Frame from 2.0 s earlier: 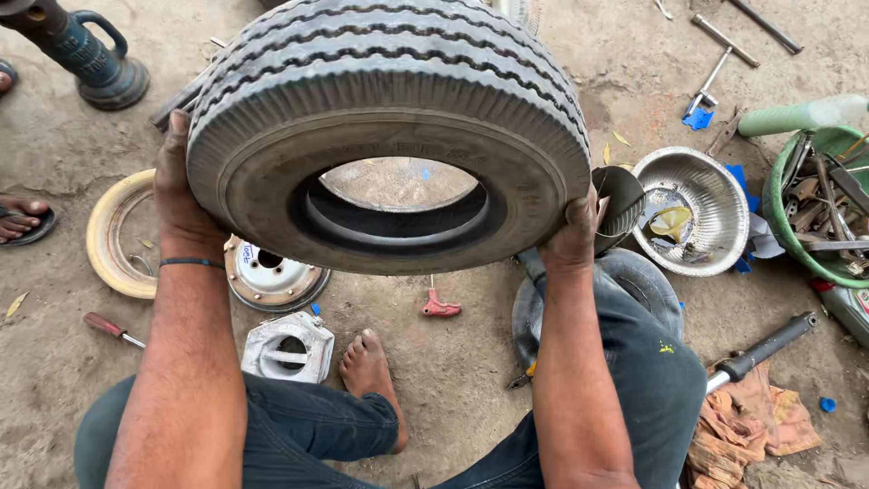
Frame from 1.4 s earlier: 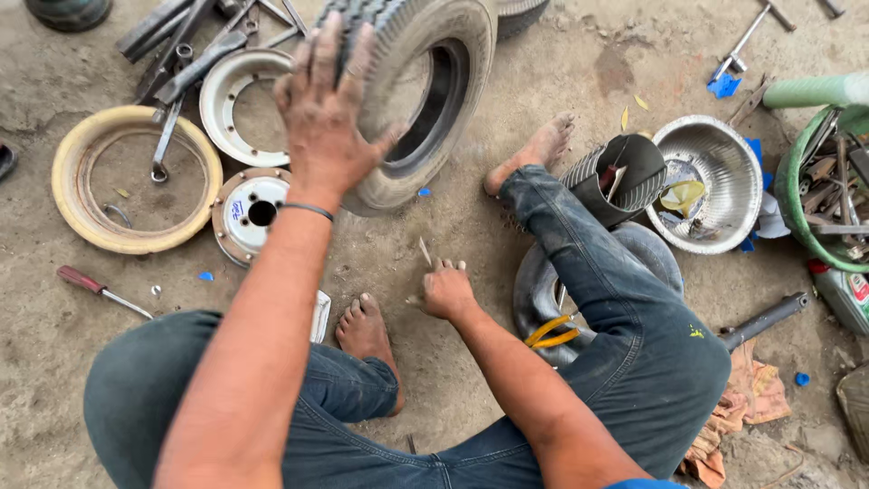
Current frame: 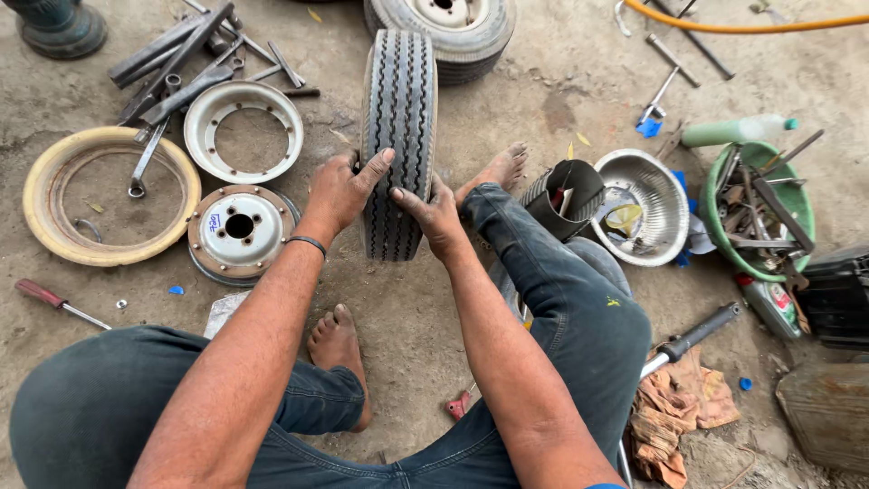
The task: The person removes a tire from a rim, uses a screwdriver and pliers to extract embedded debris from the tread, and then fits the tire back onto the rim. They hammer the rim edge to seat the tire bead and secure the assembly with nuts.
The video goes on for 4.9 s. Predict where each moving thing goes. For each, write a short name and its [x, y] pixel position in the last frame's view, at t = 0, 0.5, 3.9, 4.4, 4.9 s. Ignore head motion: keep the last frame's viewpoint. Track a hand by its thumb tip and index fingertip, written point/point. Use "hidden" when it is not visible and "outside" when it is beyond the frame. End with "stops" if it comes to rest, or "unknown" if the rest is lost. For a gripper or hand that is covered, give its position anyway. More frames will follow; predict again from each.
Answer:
small treaded tire: [399, 143] [395, 196] [379, 272] stops
gray rubber inner tube: [587, 266] [587, 266] [441, 251] [428, 263] [402, 259]
white metal rim half: [243, 130] [276, 144] [195, 154] stops
left hand: [392, 160]/[361, 178] [298, 125]/[265, 124] unknown
right hand: [395, 196]/[405, 172] [388, 281]/[399, 220] [395, 331]/[401, 320] [376, 329]/[390, 314] [328, 285]/[347, 289]

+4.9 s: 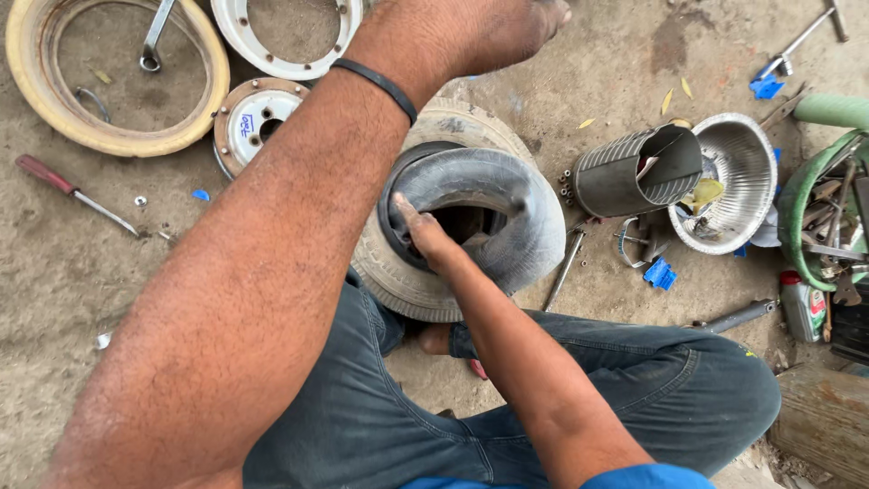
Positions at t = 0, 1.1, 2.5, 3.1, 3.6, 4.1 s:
gray rubber inner tube: [486, 215] [469, 176] [479, 212] [467, 203] [479, 192] [479, 199]
right hand: [377, 211]/[389, 215] [410, 215]/[444, 207] [437, 249]/[438, 227] [433, 238]/[470, 208] [410, 208]/[414, 177] [416, 207]/[413, 208]

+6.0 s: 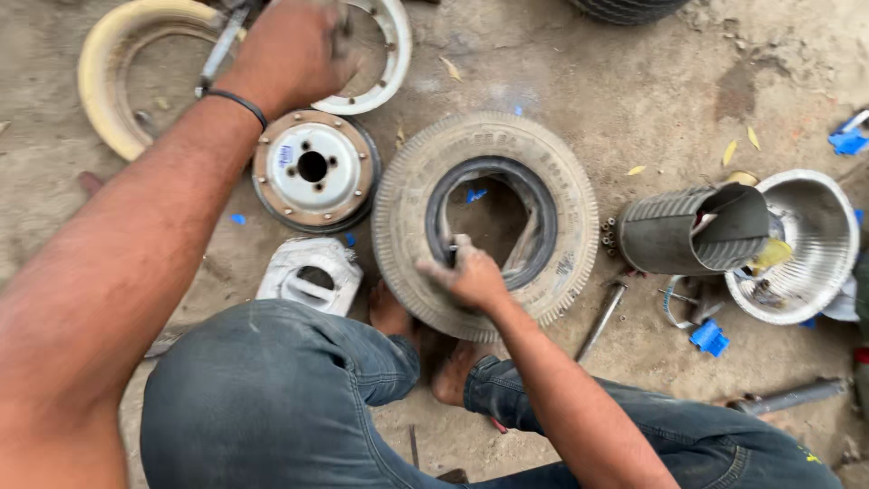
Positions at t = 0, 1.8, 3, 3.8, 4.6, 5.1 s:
small treaded tire: [485, 224] [521, 223] stops
white metal rim half: [356, 52] [413, 185] [478, 235] [463, 221] [459, 213] [519, 201]
yellowish ring: hidden outside [462, 25] [595, 137] [466, 222] [526, 199]
offset ring wrench: hidden [253, 21] [268, 101] stops
right hand: [425, 263]/[453, 246] [454, 197]/[465, 199] [429, 285]/[455, 254] [525, 224]/[539, 215] [519, 197]/[528, 215] [601, 215]/[538, 199]

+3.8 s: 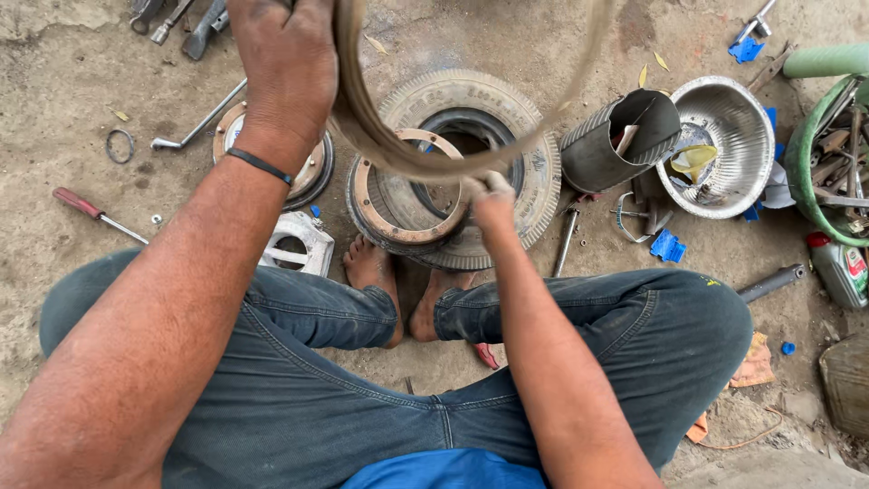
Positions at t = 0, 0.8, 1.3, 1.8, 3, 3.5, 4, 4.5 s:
white metal rim half: [409, 189] [404, 183] [437, 147] [419, 180] [428, 150] [452, 187] [481, 168] [477, 170]
yellowish ring: [468, 61] [403, 186] [415, 130] [414, 190] [427, 147] [453, 183] [484, 165] [480, 166]
left hand: outside/[328, 15] [448, 252]/[423, 237] [350, 47]/[397, 109] [353, 150]/[354, 165] [364, 168]/[351, 136] [390, 195]/[375, 172] [427, 173]/[421, 149] [429, 180]/[415, 166]
right hand: [464, 176]/[479, 167] [457, 156]/[473, 172] [519, 144]/[466, 148] [509, 150]/[475, 166] [494, 180]/[500, 157] [511, 201]/[518, 183] [528, 200]/[534, 189] [530, 187]/[539, 170]

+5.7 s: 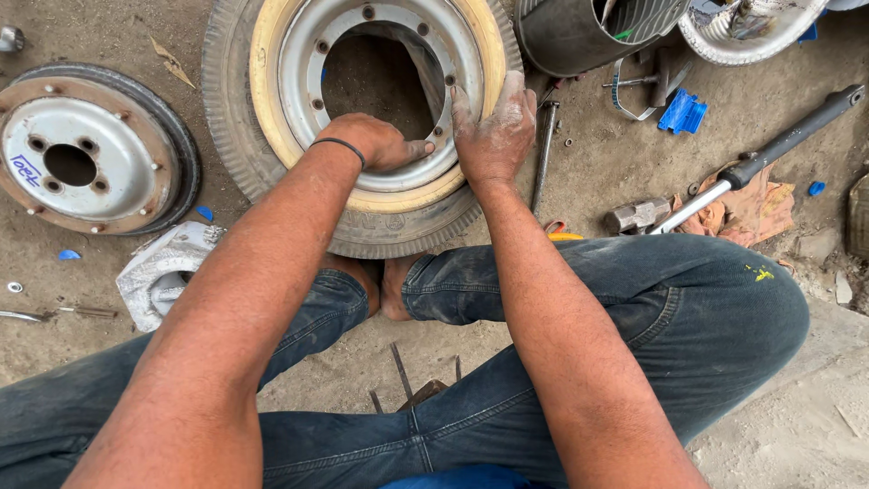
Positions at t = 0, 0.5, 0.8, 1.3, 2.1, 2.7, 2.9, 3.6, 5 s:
white metal rim half: [380, 84] [377, 85] [384, 89] [370, 104] [292, 71] stops
yellowish ring: [377, 87] [374, 87] [384, 89] [369, 102] [289, 75] stops
short sledge hammer: [635, 217] [635, 217] [635, 217] [635, 217] [635, 217] [642, 226] [627, 204] outside [490, 28]
left hand: [432, 146]/[392, 158] [428, 154]/[379, 180] [394, 167]/[379, 166] [372, 259]/[396, 179] [344, 212]/[330, 140] [325, 198]/[316, 145] [339, 221]/[309, 151] [316, 205]/[311, 153] [312, 210]/[310, 151]
right hand: [454, 95]/[495, 85] [454, 93]/[496, 82] [447, 103]/[492, 87] [446, 114]/[522, 116] [597, 272]/[606, 274] [624, 261]/[649, 251] [613, 297]/[627, 297] [389, 99]/[398, 85] [474, 113]/[486, 118]

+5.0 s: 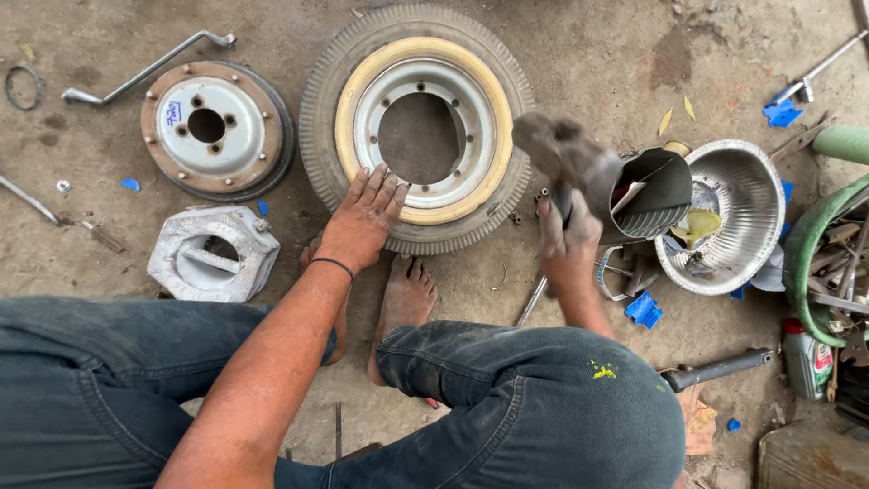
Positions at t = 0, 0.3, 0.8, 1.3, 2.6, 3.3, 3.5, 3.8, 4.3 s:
small treaded tire: [417, 130] [417, 130] [417, 130] [417, 130] [477, 118] [521, 115] [514, 117] [524, 117] [518, 78]
yellowish ring: [422, 132] [422, 132] [422, 132] [422, 132] [403, 59] [441, 67] [437, 60] [453, 58] [445, 27]
short sledge hammer: [568, 160] [482, 207] [430, 89] [511, 265] hidden hidden hidden hidden hidden
left hand: [377, 229]/[402, 186] [381, 229]/[398, 186] [379, 225]/[391, 185] [389, 235]/[408, 182] [509, 77]/[471, 76] [528, 170]/[468, 95] [542, 150]/[487, 84] [547, 175]/[472, 75] [513, 166]/[446, 81]
right hand: [546, 202]/[549, 210] [482, 245]/[498, 253] [441, 146]/[459, 149] [487, 268]/[500, 272] [531, 155]/[477, 137] [563, 154]/[506, 123] [557, 156]/[504, 126] [564, 157]/[515, 126] [550, 143]/[507, 117]

